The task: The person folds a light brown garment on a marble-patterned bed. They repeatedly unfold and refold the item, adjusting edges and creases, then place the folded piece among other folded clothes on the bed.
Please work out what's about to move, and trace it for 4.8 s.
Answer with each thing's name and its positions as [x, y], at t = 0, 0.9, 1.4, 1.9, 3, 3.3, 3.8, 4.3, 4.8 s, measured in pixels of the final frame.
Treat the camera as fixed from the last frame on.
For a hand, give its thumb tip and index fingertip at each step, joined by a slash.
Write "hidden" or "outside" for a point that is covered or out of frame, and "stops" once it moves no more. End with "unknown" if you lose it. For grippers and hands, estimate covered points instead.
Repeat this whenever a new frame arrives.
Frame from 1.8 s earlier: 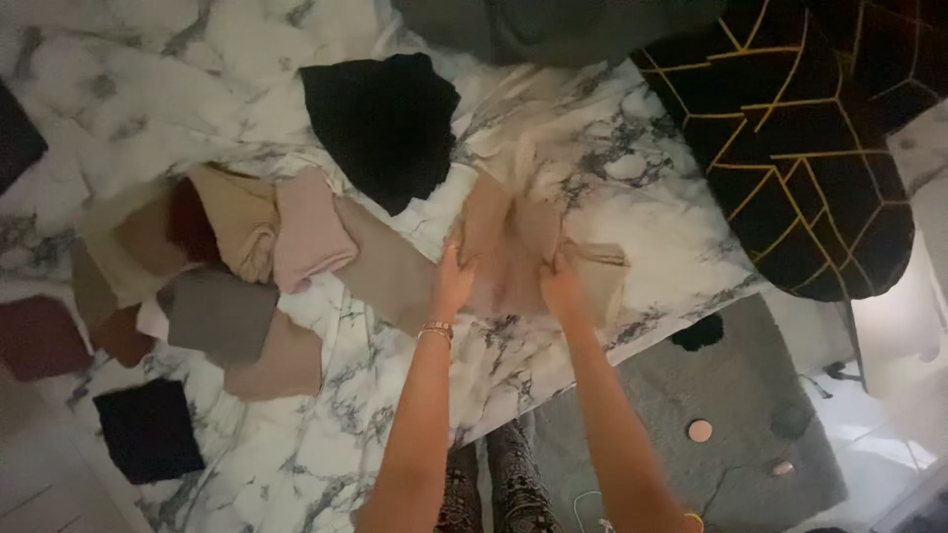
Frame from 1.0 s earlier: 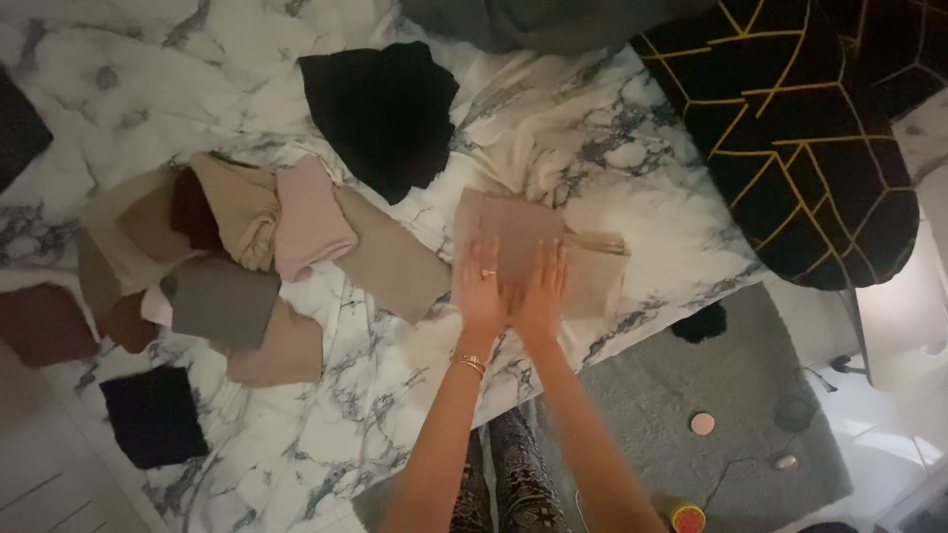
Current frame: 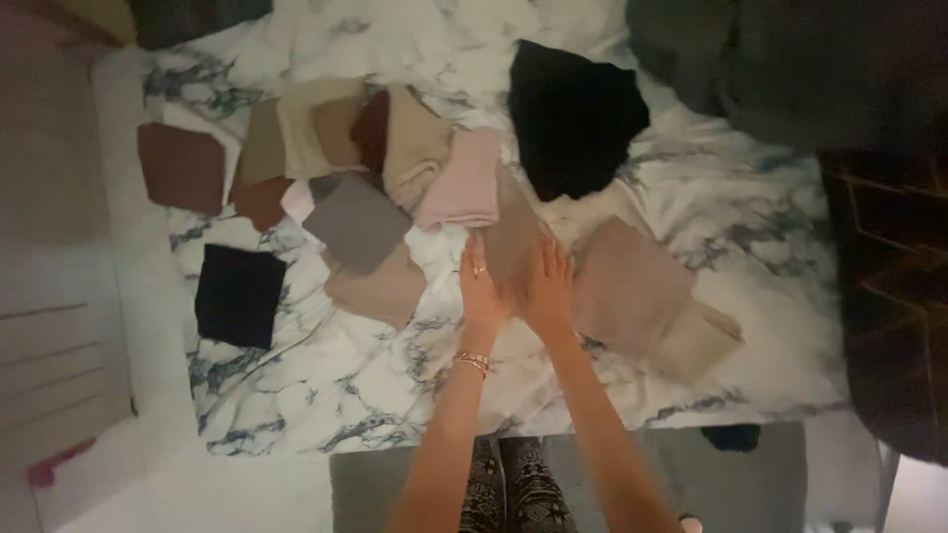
light brown sheer garment: [511, 241] [491, 267] [470, 321] [472, 443] [455, 430] outside outside outside outside
left hand: [511, 278]/[477, 238] [485, 280]/[465, 260] [465, 350]/[448, 323] [424, 418]/[447, 371] [331, 388]/[377, 345] [426, 434]/[457, 422] [432, 437]/[418, 452] [439, 475]/[427, 462] [458, 470]/[452, 412]
right hand: [511, 281]/[539, 244] [507, 277]/[522, 271] [490, 346]/[505, 326] [509, 434]/[518, 405] [564, 466]/[589, 425] [465, 439]/[458, 432] [480, 495]/[494, 492] [462, 493]/[463, 462] [500, 444]/[503, 446]

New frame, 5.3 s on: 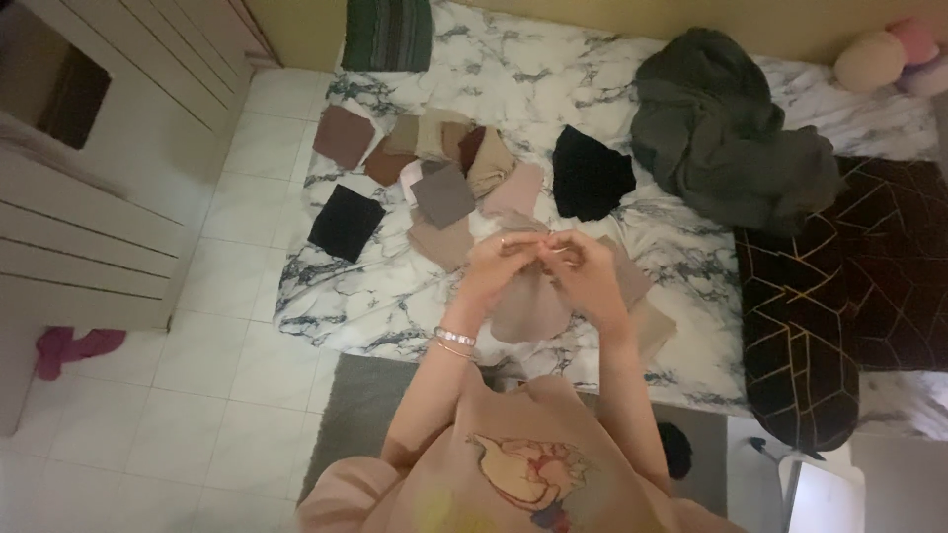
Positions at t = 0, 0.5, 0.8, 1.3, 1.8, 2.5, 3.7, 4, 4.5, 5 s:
light brown sheer garment: [529, 299] [530, 297] [532, 295] [536, 261] [568, 271] [540, 288] [528, 289] [538, 270] [571, 268] [550, 243]
left hand: [534, 252]/[540, 241] [548, 245]/[536, 238] [540, 245]/[537, 244] [393, 229]/[396, 224] [567, 263]/[561, 230] [550, 260]/[544, 235] [555, 251]/[547, 229] [462, 219]/[465, 182] [494, 269]/[482, 238] [453, 217]/[449, 190]
right hand: [545, 251]/[547, 250] [558, 247]/[547, 234] [556, 244]/[546, 236] [700, 257]/[691, 262] [623, 231]/[616, 220] [597, 248]/[592, 242] [594, 234]/[588, 220] [609, 246]/[622, 235] [666, 215]/[665, 197] [661, 246]/[661, 234]

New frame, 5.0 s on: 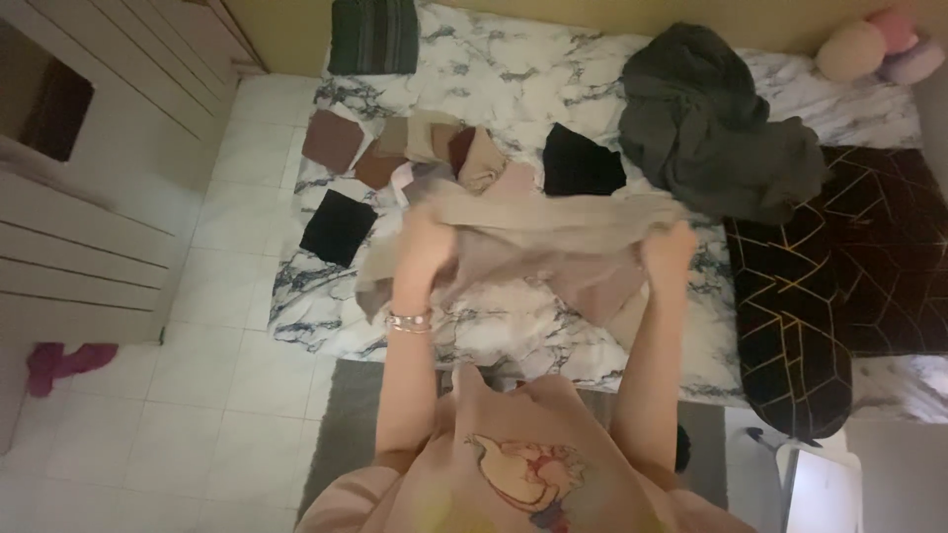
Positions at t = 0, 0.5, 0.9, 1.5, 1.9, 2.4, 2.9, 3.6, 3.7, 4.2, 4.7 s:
light brown sheer garment: [541, 240] [534, 232] [545, 257] [566, 235] [554, 235] [545, 259] [545, 276] [531, 253] [531, 253] [545, 259] [524, 291]
left hand: [443, 217]/[438, 191] [465, 224]/[471, 212] [498, 225]/[500, 209] [476, 235]/[481, 217] [453, 212]/[448, 179] [444, 224]/[456, 197] [537, 267]/[534, 230] [465, 217]/[466, 189] [462, 212]/[462, 186] [458, 224]/[474, 203] [482, 232]/[501, 220]
right hand: [650, 240]/[650, 228] [614, 227]/[609, 212] [606, 234]/[603, 219] [646, 229]/[644, 214] [686, 214]/[680, 201] [649, 232]/[655, 205] [562, 249]/[576, 232] [636, 254]/[644, 236] [640, 257]/[650, 240] [714, 244]/[736, 232] [594, 262]/[581, 265]

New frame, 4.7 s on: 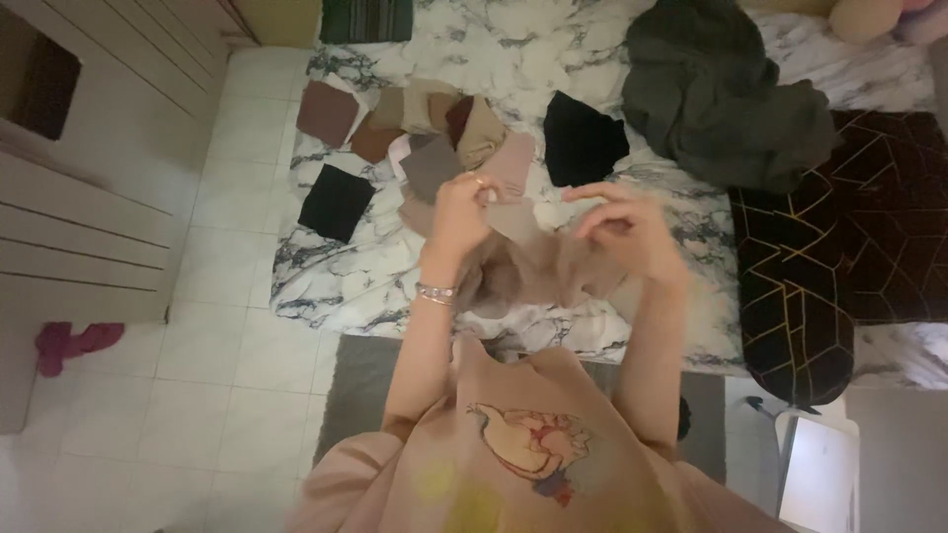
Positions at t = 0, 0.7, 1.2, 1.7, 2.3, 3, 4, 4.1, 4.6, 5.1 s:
light brown sheer garment: [526, 264] [519, 268] [530, 259] [533, 255] [558, 226] [543, 268] [539, 277] stops
left hand: [483, 205]/[502, 191] [533, 202]/[532, 181] [522, 197]/[520, 178] [516, 211]/[530, 189] [409, 179]/[405, 152] [522, 201]/[538, 187] [517, 188]/[540, 249] [514, 190]/[532, 224] [540, 220]/[533, 213] [530, 228]/[507, 247]
right hand: [597, 234]/[584, 236] [547, 235]/[531, 225] [578, 208]/[567, 204] [584, 214]/[565, 203] [768, 202]/[769, 194] [615, 254]/[603, 254] [588, 264]/[568, 259] [584, 274]/[564, 270] [582, 283]/[563, 282] [581, 281]/[564, 281]

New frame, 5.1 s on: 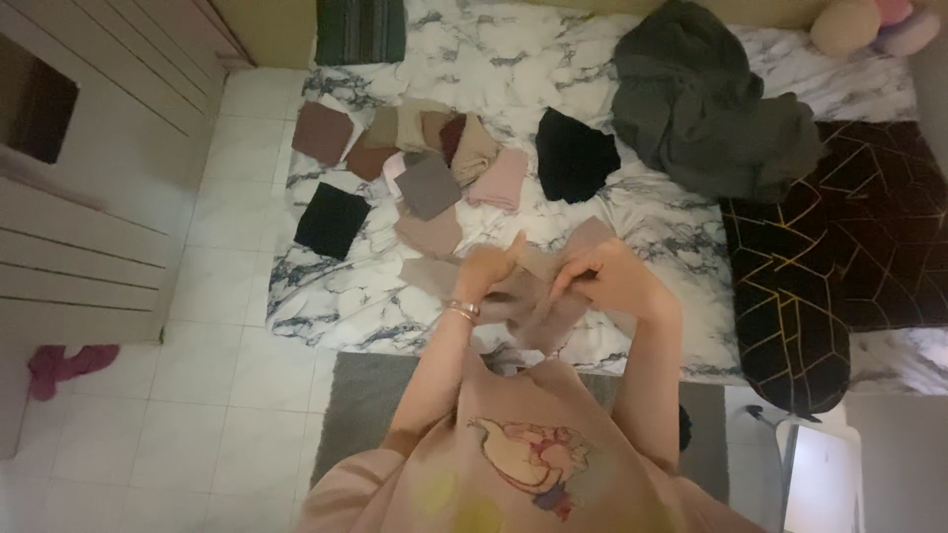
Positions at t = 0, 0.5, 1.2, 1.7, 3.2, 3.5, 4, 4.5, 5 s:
light brown sheer garment: [530, 292] [527, 289] [542, 273] [541, 277] [540, 280] [546, 260] [564, 247] [560, 265] [545, 267]
left hand: [523, 238]/[501, 257] [509, 219]/[519, 223] [532, 200]/[546, 201] [550, 216]/[569, 208] [557, 223]/[566, 204] [529, 225]/[515, 204] [419, 236]/[425, 220] [390, 250]/[380, 241] [436, 202]/[434, 198]
right hand: [573, 292]/[556, 292] [573, 298]/[555, 298] [570, 225]/[574, 216] [583, 215]/[577, 212] [572, 210]/[580, 199] [607, 199]/[615, 193] [798, 177]/[800, 181] [803, 200]/[802, 202] [658, 177]/[665, 177]

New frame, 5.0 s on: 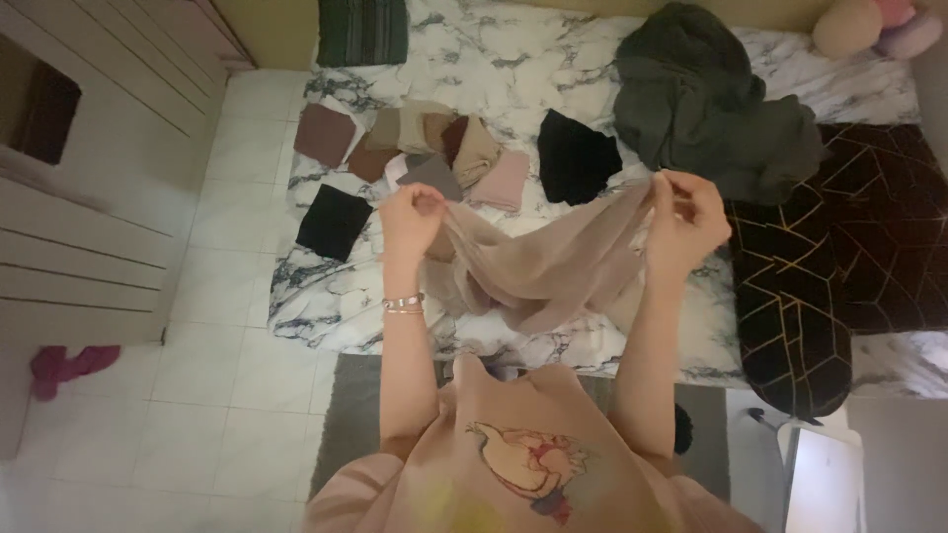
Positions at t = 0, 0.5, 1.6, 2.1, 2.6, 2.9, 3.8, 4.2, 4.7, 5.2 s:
light brown sheer garment: [548, 269] [556, 249] [560, 262] [561, 259] [570, 251] [581, 272] [547, 316] [542, 325] [543, 324] [557, 287]
left hand: [439, 205]/[438, 200] [369, 209]/[370, 205] [394, 238]/[408, 235] [403, 235]/[396, 228] [341, 196]/[336, 187] [334, 196]/[350, 196] [556, 273]/[557, 252] [553, 282]/[542, 244] [571, 276]/[554, 223] [576, 253]/[570, 230]
right hand: [662, 180]/[668, 180] [805, 190]/[802, 193] [828, 202]/[821, 205] [828, 205]/[822, 207] [852, 226]/[849, 229] [875, 279]/[861, 287] [576, 276]/[579, 259] [565, 293]/[572, 274] [572, 293]/[577, 271] [599, 199]/[615, 197]

